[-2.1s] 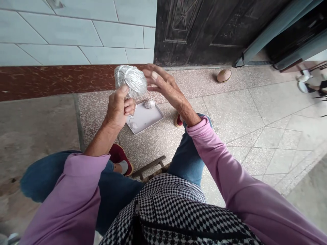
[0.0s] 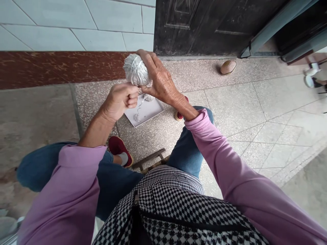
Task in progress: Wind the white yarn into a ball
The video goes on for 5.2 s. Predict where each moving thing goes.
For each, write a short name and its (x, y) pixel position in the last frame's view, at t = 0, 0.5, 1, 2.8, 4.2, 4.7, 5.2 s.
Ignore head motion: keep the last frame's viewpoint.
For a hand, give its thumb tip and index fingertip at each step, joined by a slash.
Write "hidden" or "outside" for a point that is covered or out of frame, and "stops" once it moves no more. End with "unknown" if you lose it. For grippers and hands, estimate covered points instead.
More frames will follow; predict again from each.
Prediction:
large white yarn ball: (136, 69) (131, 69) (148, 60) (132, 71) (286, 77) (303, 46) outside
left hand: (142, 88)/(130, 92) (138, 74)/(131, 86) (141, 92)/(143, 93) (140, 87)/(129, 96) (111, 102)/(110, 103) unknown
right hand: (137, 92)/(125, 57) (141, 71)/(130, 66) (140, 67)/(143, 40) (125, 74)/(123, 49) (290, 78)/(302, 68) (312, 10)/(301, 12) (213, 35)/outside

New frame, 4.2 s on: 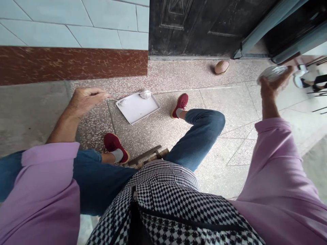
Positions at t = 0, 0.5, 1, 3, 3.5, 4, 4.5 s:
large white yarn ball: (273, 74) (282, 42) outside (135, 57) (134, 58) (125, 61) (122, 65)
right hand: (277, 74)/(286, 65) (286, 9)/(278, 12) (194, 25)/outside (135, 62)/(125, 49) (124, 72)/(123, 37) (124, 84)/(116, 46) (123, 84)/(111, 56)

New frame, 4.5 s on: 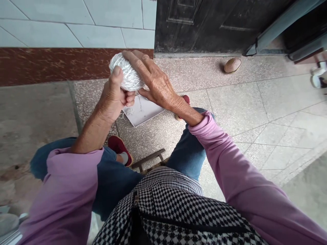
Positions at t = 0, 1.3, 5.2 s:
large white yarn ball: (127, 71) (124, 78) hidden
left hand: (130, 61)/(131, 83) (129, 93)/(122, 73) unknown
right hand: (127, 91)/(115, 60) (124, 93)/(136, 94) (157, 79)/(158, 84)

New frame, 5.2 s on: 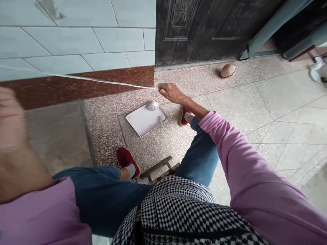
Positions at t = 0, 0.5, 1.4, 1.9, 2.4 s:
large white yarn ball: hidden hidden (97, 89) (121, 97) (126, 100)
right hand: (160, 91)/(161, 95) (197, 93)/(192, 94) (112, 73)/(121, 84) (125, 67)/(131, 78) (109, 67)/(131, 86)

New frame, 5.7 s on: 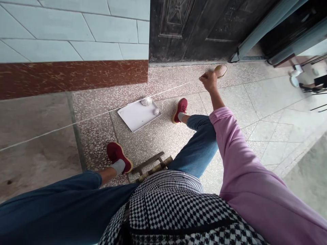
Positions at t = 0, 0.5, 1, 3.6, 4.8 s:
large white yarn ball: hidden hidden hidden (53, 53) (92, 65)
right hand: (201, 76)/(201, 79) (206, 62)/(200, 68) (130, 64)/(140, 70) (115, 83)/(118, 83) (101, 86)/(114, 89)

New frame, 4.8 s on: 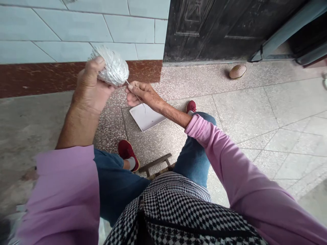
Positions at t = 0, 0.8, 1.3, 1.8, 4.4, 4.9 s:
large white yarn ball: (110, 66) (133, 97) (119, 83) (120, 86) hidden hidden
left hand: (107, 56)/(107, 58) (138, 95)/(134, 95) (124, 87)/(117, 72) (124, 93)/(117, 74) unknown
right hand: (117, 87)/(129, 90) (131, 71)/(143, 82) (123, 94)/(135, 101) (123, 95)/(139, 101) (215, 73)/(227, 84) (223, 69)/(224, 74)

